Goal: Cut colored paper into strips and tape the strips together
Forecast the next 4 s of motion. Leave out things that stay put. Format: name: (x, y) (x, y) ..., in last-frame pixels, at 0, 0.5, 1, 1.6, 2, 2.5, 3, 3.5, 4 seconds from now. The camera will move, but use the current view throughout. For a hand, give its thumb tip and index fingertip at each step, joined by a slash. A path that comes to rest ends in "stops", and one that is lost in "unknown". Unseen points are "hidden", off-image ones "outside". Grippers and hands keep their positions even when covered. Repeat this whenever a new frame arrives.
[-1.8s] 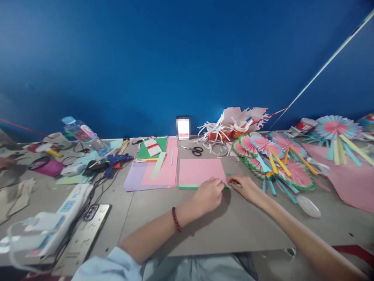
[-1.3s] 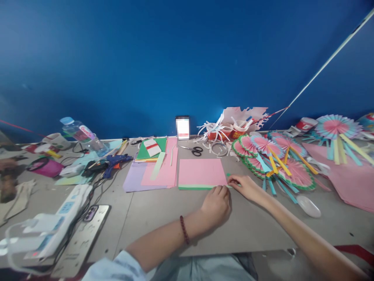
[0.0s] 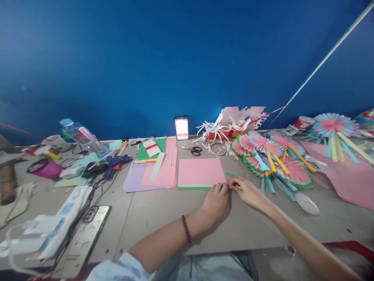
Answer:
short pale green paper strip: (183, 148) (183, 148) (183, 148) (183, 148) (183, 147) (214, 156) (221, 189) stops
small green paper scrap: (231, 187) (233, 173) (220, 156) hidden hidden hidden hidden hidden hidden
left hand: (229, 200)/(229, 190) (224, 200)/(227, 193) (227, 203)/(227, 196) (228, 204)/(227, 197) (227, 205)/(227, 198) (225, 197)/(227, 193) (218, 188)/(218, 181) (217, 189)/(218, 185) (217, 189)/(219, 185)
right hand: (231, 185)/(231, 188) (234, 173)/(233, 172) (223, 156)/(220, 156) (198, 147)/(196, 145) (188, 141)/(184, 141) (218, 155)/(214, 155) (226, 189)/(225, 188) (225, 185)/(225, 188) (226, 183)/(227, 186)

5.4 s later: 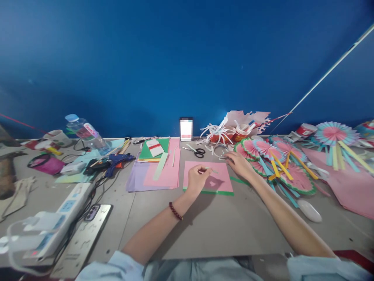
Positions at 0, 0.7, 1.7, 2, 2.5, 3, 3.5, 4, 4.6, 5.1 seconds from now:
white tape roll: (221, 151) (226, 142) (208, 146) (205, 148) (208, 149) (213, 148) (211, 149) (208, 150) (201, 150) (201, 148)
short pale green paper strip: (212, 171) (207, 173) hidden hidden hidden (202, 167) (198, 165) (191, 170) (188, 159) hidden
left hand: (213, 168)/(210, 174) (212, 166)/(211, 169) (204, 161)/(208, 160) (205, 163)/(209, 162) (205, 164)/(209, 164) (206, 162)/(204, 167) (202, 161)/(201, 164) (200, 166)/(195, 169) (192, 161)/(188, 165) (197, 157)/(197, 159)
right hand: (227, 160)/(222, 158) (230, 143)/(226, 141) (210, 154)/(205, 143) (210, 163)/(203, 141) (210, 155)/(204, 141) (219, 146)/(212, 140) (214, 148)/(206, 144) (211, 159)/(205, 152) (201, 165)/(197, 161) (202, 161)/(200, 161)

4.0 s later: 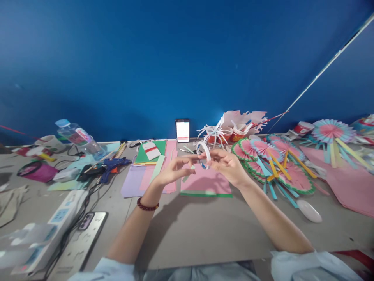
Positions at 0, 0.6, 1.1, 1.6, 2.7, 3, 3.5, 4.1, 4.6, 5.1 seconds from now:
white tape roll: (203, 155) (196, 154) (196, 152) (198, 151) (204, 162) (203, 173) (210, 182) stops
short pale green paper strip: (186, 175) (183, 164) hidden hidden (184, 156) (186, 156) (190, 153) stops
left hand: (196, 170)/(191, 173) (187, 166)/(183, 170) (192, 162)/(193, 163) (193, 162)/(196, 163) (184, 149)/(182, 150) (185, 149)/(181, 149) (190, 151)/(189, 154) (194, 154)/(194, 156) stops
right hand: (207, 163)/(200, 155) (198, 169)/(194, 164) (198, 164)/(196, 165) (200, 161)/(196, 160) (203, 156)/(204, 157) (203, 163)/(204, 164) (199, 165)/(200, 168) (198, 162)/(201, 165) stops

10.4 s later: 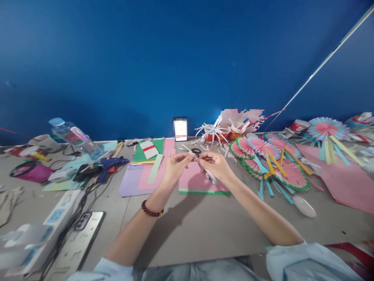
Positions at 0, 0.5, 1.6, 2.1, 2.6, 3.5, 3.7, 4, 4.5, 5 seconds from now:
white tape roll: (209, 175) (209, 176) (209, 177) (209, 174) (198, 167) (200, 159) (200, 161) (200, 162) (202, 164) (205, 163)
short pale green paper strip: (190, 152) (190, 152) (190, 152) (190, 152) (188, 152) (187, 152) (187, 152) (187, 153) (189, 158) (192, 164)
left hand: (195, 154)/(196, 158) (195, 153)/(194, 156) (193, 153)/(195, 155) (198, 155)/(196, 161) (194, 152)/(193, 158) (195, 155)/(194, 158) (195, 155)/(194, 158) (195, 156)/(193, 159) (198, 157)/(197, 159) (202, 160)/(202, 161)
right hand: (197, 160)/(199, 162) (196, 160)/(197, 161) (196, 161)/(197, 160) (197, 161)/(199, 162) (196, 165)/(199, 153) (197, 160)/(197, 154) (196, 160)/(195, 157) (196, 160)/(195, 162) (201, 161)/(200, 163) (204, 159)/(208, 163)

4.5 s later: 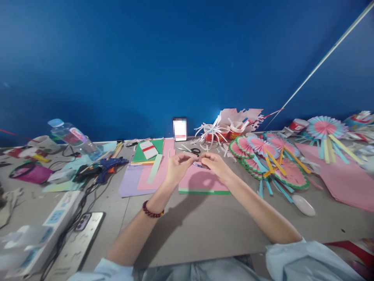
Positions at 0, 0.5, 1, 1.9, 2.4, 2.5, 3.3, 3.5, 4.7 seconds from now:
white tape roll: (201, 164) (204, 162) (214, 162) (205, 150) stops
short pale green paper strip: (189, 158) (191, 164) (191, 164) (190, 165) (192, 169) (192, 169) (202, 158) (208, 151) (199, 153)
left hand: (197, 157)/(196, 159) (201, 160)/(201, 161) (209, 168)/(209, 169) (199, 162)/(200, 160) (200, 165)/(203, 165) (199, 165)/(202, 164) (198, 163)/(203, 160) (196, 159)/(198, 159) (191, 157)/(193, 159)
right hand: (200, 160)/(199, 163) (203, 159)/(207, 163) (208, 152)/(211, 155) (205, 154)/(204, 156) (207, 155)/(204, 153) (204, 153)/(202, 152) (207, 151)/(209, 157) (210, 146)/(207, 155) (207, 152)/(204, 149)

